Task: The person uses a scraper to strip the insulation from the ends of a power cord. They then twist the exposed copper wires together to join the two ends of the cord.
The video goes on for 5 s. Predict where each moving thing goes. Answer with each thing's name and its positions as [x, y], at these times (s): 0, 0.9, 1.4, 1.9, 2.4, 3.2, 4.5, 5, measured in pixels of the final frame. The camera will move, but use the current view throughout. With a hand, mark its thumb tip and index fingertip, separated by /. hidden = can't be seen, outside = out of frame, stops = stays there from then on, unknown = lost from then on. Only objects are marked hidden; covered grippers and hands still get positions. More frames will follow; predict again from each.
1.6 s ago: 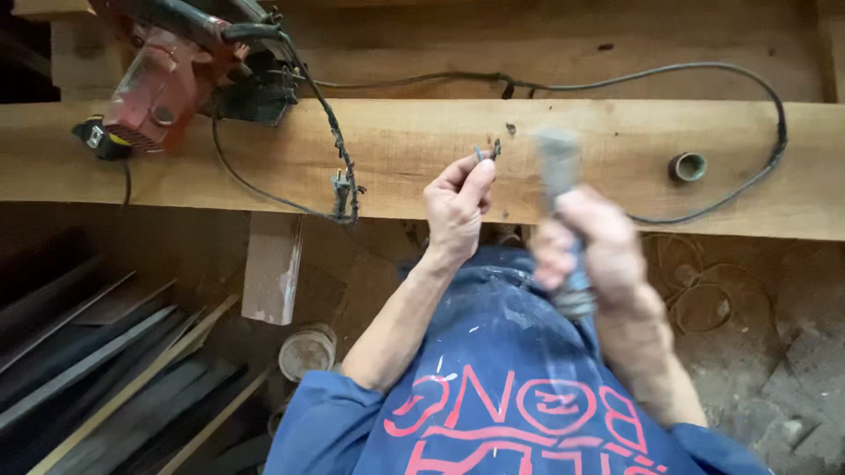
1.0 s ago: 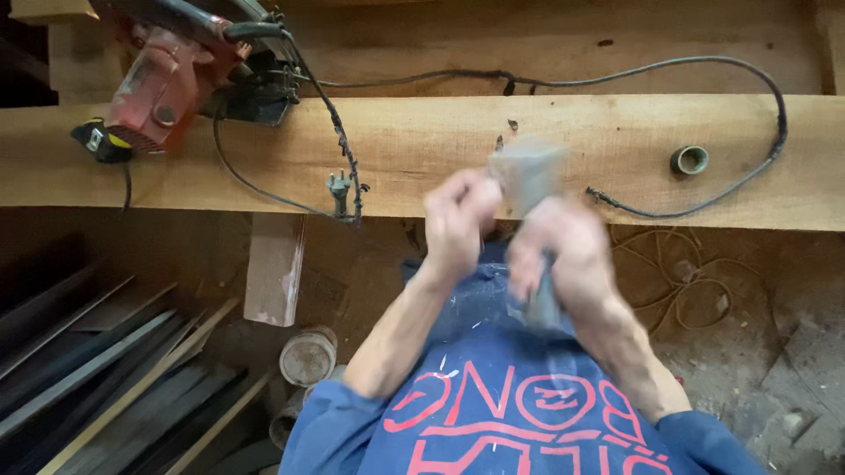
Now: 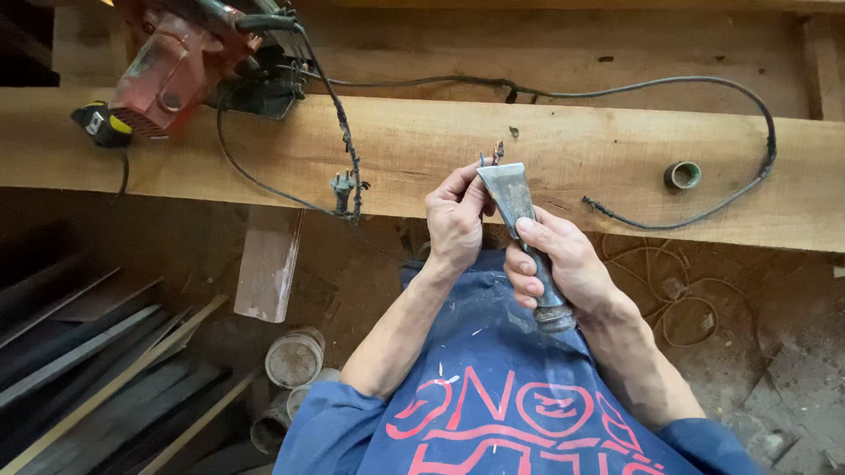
metal scraper: [527, 241] [597, 154] stops
black power cord with exposed wires: [485, 169] [490, 182] [484, 205] [495, 202] [497, 192] [533, 210] [477, 183] [474, 196]
left hand: [485, 174]/[494, 162] [496, 188]/[501, 182] [481, 165]/[494, 173] [474, 155]/[493, 161] [518, 194]/[519, 190] [560, 219]/[556, 209] [504, 174]/[506, 177] [498, 182]/[497, 178]
right hand: [529, 219]/[512, 223] [532, 154]/[522, 161] [498, 188]/[512, 184] [539, 175]/[532, 171] [529, 200]/[532, 184] [595, 227]/[595, 250] [541, 158]/[535, 160] [516, 167]/[514, 180]

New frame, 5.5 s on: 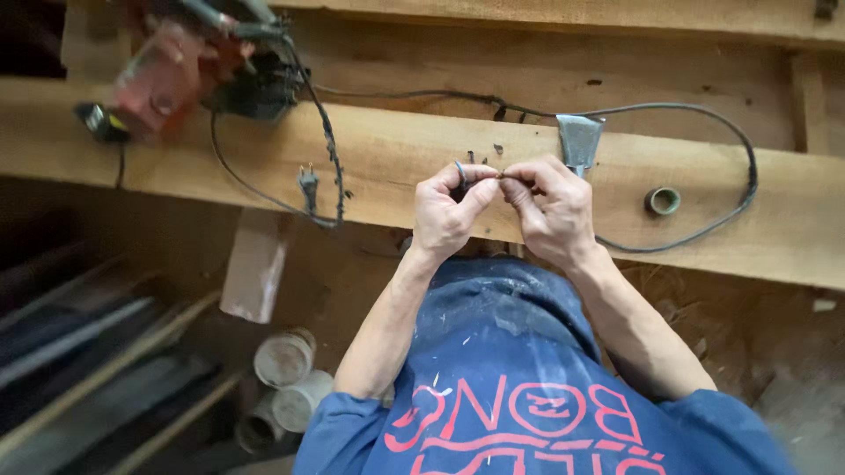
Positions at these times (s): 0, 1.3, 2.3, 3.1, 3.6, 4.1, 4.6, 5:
black power cord with exposed wires: [463, 185] [521, 178] [486, 165] [497, 172] [504, 175] [521, 170] [527, 191] [518, 196]
left hand: [490, 182]/[492, 176] [546, 178]/[543, 176] [519, 165]/[517, 159] [520, 186]/[517, 186] [534, 185]/[536, 179] [541, 177]/[539, 168] [551, 164]/[560, 157] [556, 169]/[553, 162]
right hand: [505, 180]/[510, 176] [566, 180]/[552, 194] [535, 166]/[534, 167] [545, 179]/[541, 186] [547, 182]/[546, 184] [557, 178]/[552, 181] [586, 175]/[588, 172] [570, 173]/[573, 173]

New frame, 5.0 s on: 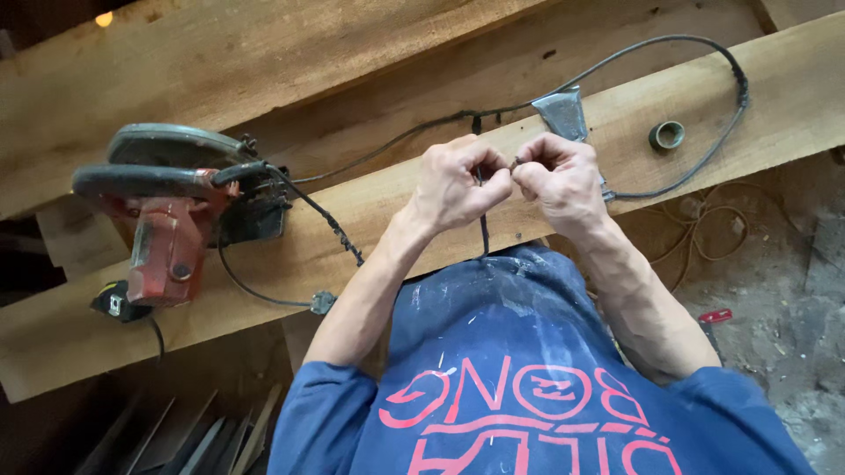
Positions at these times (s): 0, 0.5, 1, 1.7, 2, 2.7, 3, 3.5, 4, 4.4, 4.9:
black power cord with exposed wires: [482, 211] [490, 210] [477, 213] [451, 207] [438, 220] [443, 188] [429, 234] [445, 207] [451, 215] [458, 218] [390, 233]
left hand: [503, 175]/[497, 169] [496, 168]/[502, 171] [474, 151]/[478, 157] [479, 190]/[464, 170] [443, 175]/[430, 160] [474, 170]/[459, 160] [421, 175]/[408, 169] [424, 144]/[430, 142] [453, 174]/[440, 154] [463, 178]/[454, 168] [355, 180]/[351, 171]
right hand: [520, 168]/[522, 168] [529, 171]/[528, 173] [509, 180]/[511, 175] [621, 36]/[614, 59] [525, 105]/[531, 71] [501, 160]/[512, 151] outside [514, 68]/[507, 53] [469, 156]/[467, 150] [468, 183]/[482, 174] [609, 40]/[647, 13]

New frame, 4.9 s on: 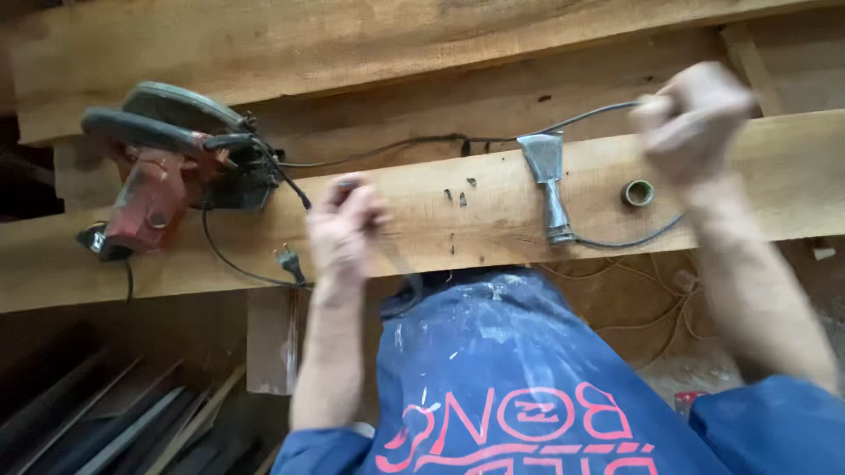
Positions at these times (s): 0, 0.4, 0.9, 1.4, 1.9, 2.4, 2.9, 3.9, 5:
metal scraper: [551, 186] [550, 184] [502, 174] [496, 170] [514, 190] [526, 170] [489, 262] [540, 207] [551, 185]
black power cord with exposed wires: [387, 245] [436, 224] [453, 232] [458, 235] [442, 214] [464, 204] [430, 198] [444, 229] [433, 199]
left hand: [362, 190]/[360, 181] [420, 177]/[420, 174] [459, 194]/[455, 192] [453, 197]/[474, 211] [457, 199]/[456, 187] [477, 207]/[481, 198] [443, 190]/[437, 177] [463, 212]/[460, 204] [452, 194]/[449, 190]
right hand: [616, 101]/[653, 82] [544, 191]/[568, 173] [470, 178]/[485, 174] [479, 181]/[493, 160] [500, 185]/[509, 179] [493, 181]/[508, 168] [495, 229]/[480, 255] [558, 180]/[549, 200] [561, 163]/[551, 176]

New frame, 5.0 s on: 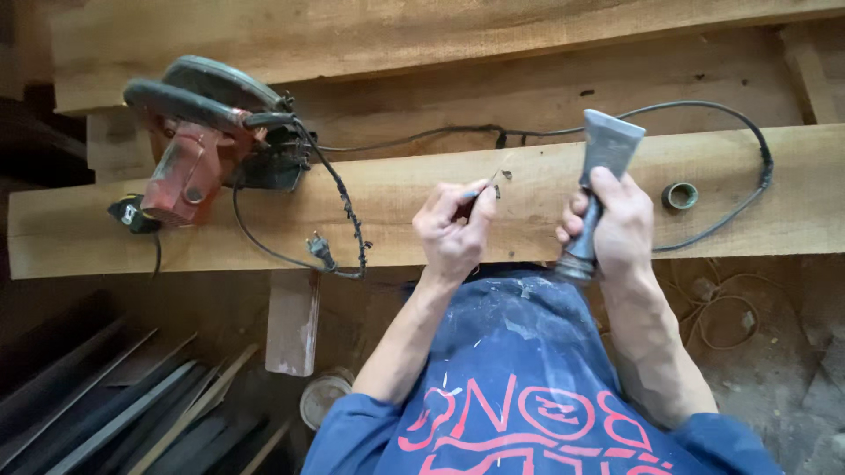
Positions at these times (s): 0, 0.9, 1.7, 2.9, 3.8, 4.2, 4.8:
metal scraper: [594, 195] [569, 152] [569, 152] [615, 166] [566, 279] stops
black power cord with exposed wires: [469, 201] [507, 205] [458, 181] [520, 233] [517, 210] [511, 207] [496, 186]
left hand: [488, 197]/[486, 192] [515, 210]/[512, 219] [475, 184]/[479, 191] [532, 186]/[542, 199] [528, 201]/[540, 180] [521, 202]/[534, 177] [514, 179]/[518, 165]
right hand: [602, 173]/[590, 185] [511, 212]/[539, 212] [603, 152]/[609, 163] [560, 183]/[597, 137] [547, 271]/[556, 218] [537, 266]/[557, 212] [551, 266]/[559, 213]

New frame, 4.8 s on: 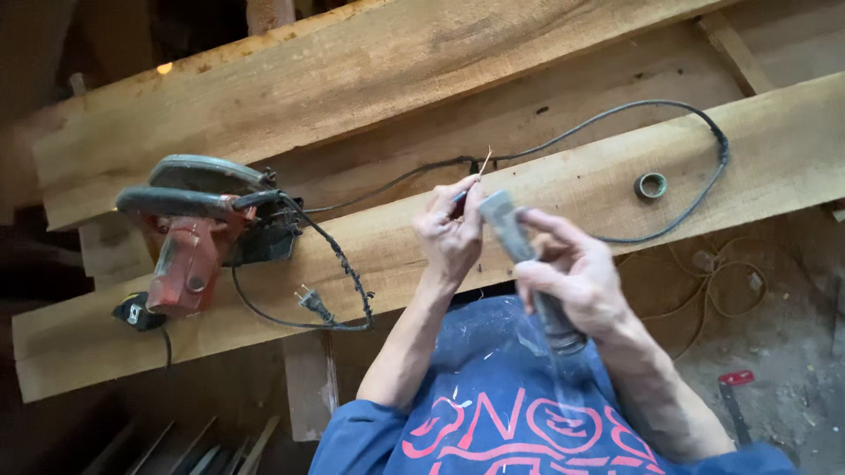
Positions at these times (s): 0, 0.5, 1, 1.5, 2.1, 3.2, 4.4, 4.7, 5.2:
metal scraper: [531, 270] [509, 170] stops
black power cord with exposed wires: [461, 201] [475, 209] [478, 213] [428, 228] [475, 226] [453, 216] [457, 216] [461, 223] [461, 238]
left hand: [475, 191]/[477, 177] [486, 197]/[482, 182] [490, 208]/[493, 194] [451, 217]/[455, 209] [474, 225]/[476, 206] [466, 222]/[459, 231] [462, 220]/[470, 225] [476, 226]/[477, 228] [476, 237]/[479, 244]
right hand: [525, 266]/[523, 215] [504, 197]/[510, 182] [502, 194]/[515, 191] [554, 117]/[557, 120] [487, 201]/[498, 204] [476, 235]/[485, 225] [504, 192]/[505, 186] [488, 227]/[482, 216] [485, 239]/[490, 238]

